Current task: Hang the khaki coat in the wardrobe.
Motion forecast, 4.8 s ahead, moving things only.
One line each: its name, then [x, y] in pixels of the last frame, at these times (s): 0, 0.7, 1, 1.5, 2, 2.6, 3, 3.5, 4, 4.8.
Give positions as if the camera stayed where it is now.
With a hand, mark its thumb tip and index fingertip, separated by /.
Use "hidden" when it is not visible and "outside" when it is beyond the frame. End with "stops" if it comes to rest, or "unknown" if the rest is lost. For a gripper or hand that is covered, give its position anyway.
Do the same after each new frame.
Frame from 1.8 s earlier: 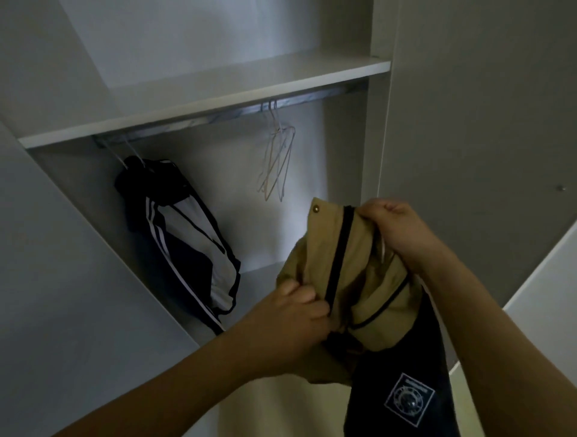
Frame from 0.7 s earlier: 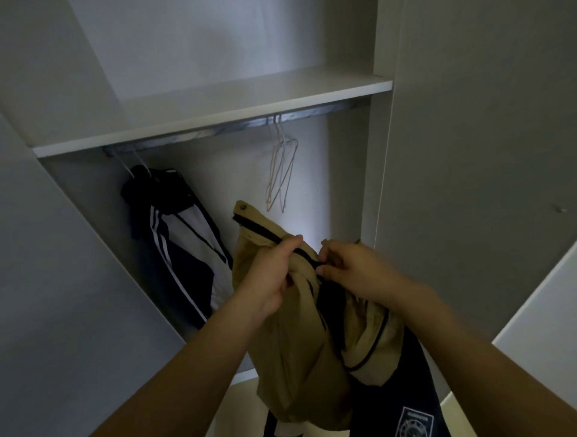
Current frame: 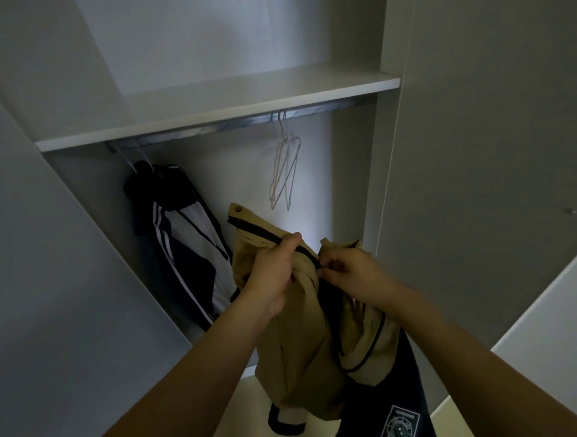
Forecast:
khaki coat with black sleeves: [326, 342] [326, 326] [360, 326] [367, 322] [367, 303] [338, 301] [324, 297] [323, 306] [329, 309] [336, 306]
white wire hanger: hidden [380, 279] [376, 268] [416, 246] [401, 240] [389, 231] [350, 220] [350, 198] hidden hidden
left hand: [301, 234]/[305, 248] [266, 225]/[262, 258] [323, 254]/[317, 255] [295, 251]/[287, 260] [332, 236]/[328, 254] [307, 221]/[302, 241] [319, 220]/[324, 227] [320, 222]/[321, 243] [304, 254]/[299, 271] [324, 247]/[315, 257]
right hand: [317, 270]/[321, 273] [349, 249]/[349, 260] [336, 236]/[346, 249] [378, 217]/[387, 231] [357, 212]/[365, 225] [347, 201]/[349, 214] [308, 183]/[319, 203] [333, 190]/[336, 205] [345, 211]/[356, 223] [330, 227]/[349, 231]

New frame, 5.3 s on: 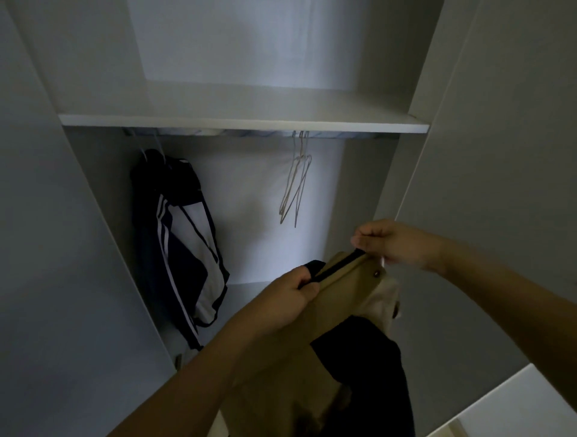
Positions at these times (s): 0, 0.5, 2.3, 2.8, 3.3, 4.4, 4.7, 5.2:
khaki coat with black sleeves: [320, 351] [316, 352] [213, 269] [205, 224] [198, 216] [217, 224] hidden hidden
white wire hanger: [382, 262] [351, 259] [203, 186] [189, 161] [179, 159] hidden hidden hidden
left hand: [317, 280]/[314, 292] [300, 299]/[289, 311] unknown
right hand: [349, 239]/[366, 255] [337, 231]/[350, 247] [211, 182]/[208, 185] [194, 161]/[187, 156] [197, 169]/[193, 171] [421, 301]/[442, 282] outside unknown

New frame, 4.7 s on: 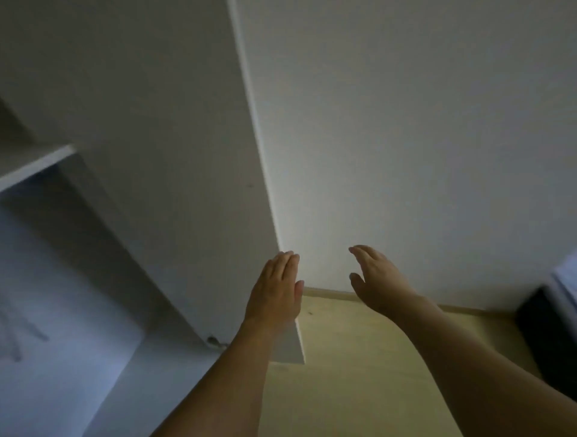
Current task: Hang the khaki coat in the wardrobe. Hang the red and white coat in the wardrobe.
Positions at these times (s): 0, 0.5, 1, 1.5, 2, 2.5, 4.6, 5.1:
left hand: [300, 277]/[294, 253] outside outside unknown
right hand: [351, 271]/[351, 244] outside outside unknown

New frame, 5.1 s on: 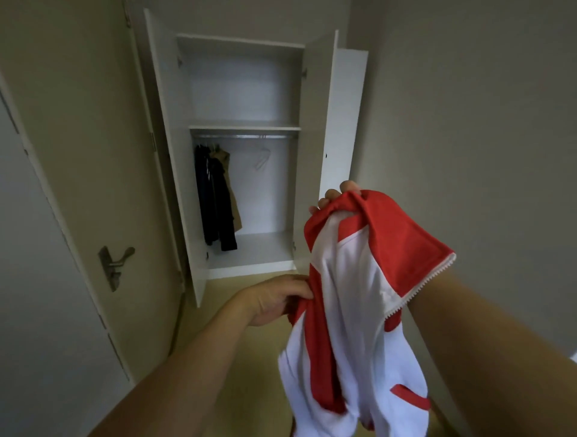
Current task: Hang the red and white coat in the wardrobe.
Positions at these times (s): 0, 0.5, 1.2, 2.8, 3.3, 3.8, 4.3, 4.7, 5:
red and white coat: [356, 306] [297, 235] [267, 188] [282, 175] [278, 185] [276, 181] [275, 172] [277, 164] [287, 169]
white wire hanger: hidden hidden hidden hidden [246, 149] [258, 140] [262, 141] [266, 133] [272, 130]
left hand: [312, 297]/[326, 291] [272, 183]/[278, 181] [261, 133]/[262, 136] unknown

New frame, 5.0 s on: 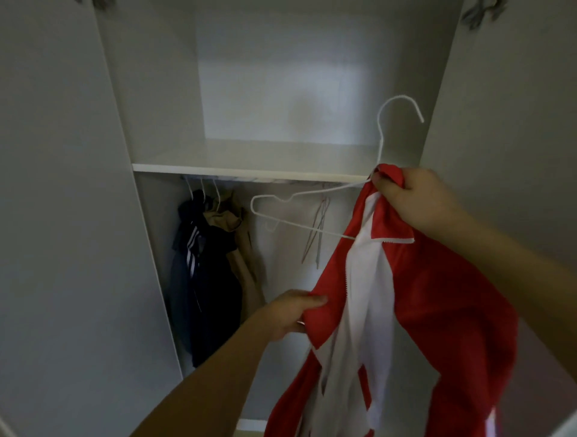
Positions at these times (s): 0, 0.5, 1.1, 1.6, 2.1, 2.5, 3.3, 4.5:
red and white coat: [379, 306] [363, 301] [337, 267] [362, 265] [376, 277] [383, 301] [332, 310] [350, 343]
white wire hanger: [347, 207] [377, 203] [366, 153] [379, 145] [420, 151] [427, 177] [379, 233] [396, 266]
left hand: [329, 299]/[327, 301] [324, 192]/[326, 194] [334, 146]/[332, 158] [316, 280]/[314, 255] [315, 275]/[322, 261] [298, 317]/[299, 319] [341, 238]/[343, 228] [344, 262]/[346, 255]
right hand: [374, 173]/[388, 199] [378, 198]/[375, 207] [360, 177]/[367, 185] [373, 163]/[373, 173] [403, 171]/[404, 182] [421, 193]/[441, 170] [339, 268]/[342, 251] [367, 283]/[370, 287]

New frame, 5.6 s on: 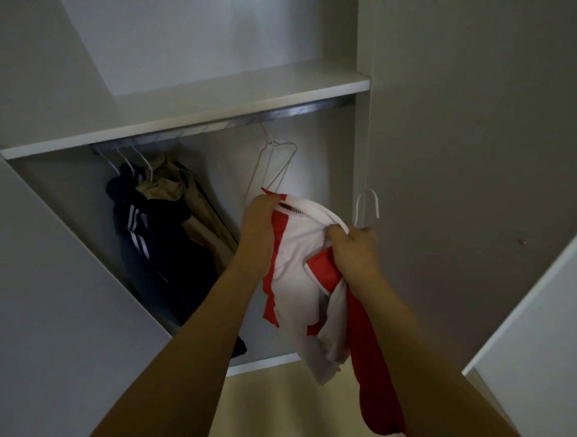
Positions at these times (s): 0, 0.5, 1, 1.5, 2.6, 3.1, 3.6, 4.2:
red and white coat: [316, 284] [323, 300] [332, 304] [339, 327] [342, 346] stops
white wire hanger: [358, 216] [370, 218] [361, 221] [366, 226] [343, 244] stops
left hand: [279, 196]/[291, 205] [299, 230]/[292, 240] [315, 231]/[303, 244] [309, 250]/[307, 261] [314, 256]/[318, 255] [320, 266]/[325, 266] [315, 263]/[322, 265] [321, 269]/[322, 272]
right hand: [335, 227]/[328, 240] [340, 253]/[335, 217] [337, 236]/[327, 233] [342, 246]/[333, 246] [327, 270]/[325, 276] [326, 266]/[324, 272] [324, 275]/[323, 282] [324, 268]/[319, 272]

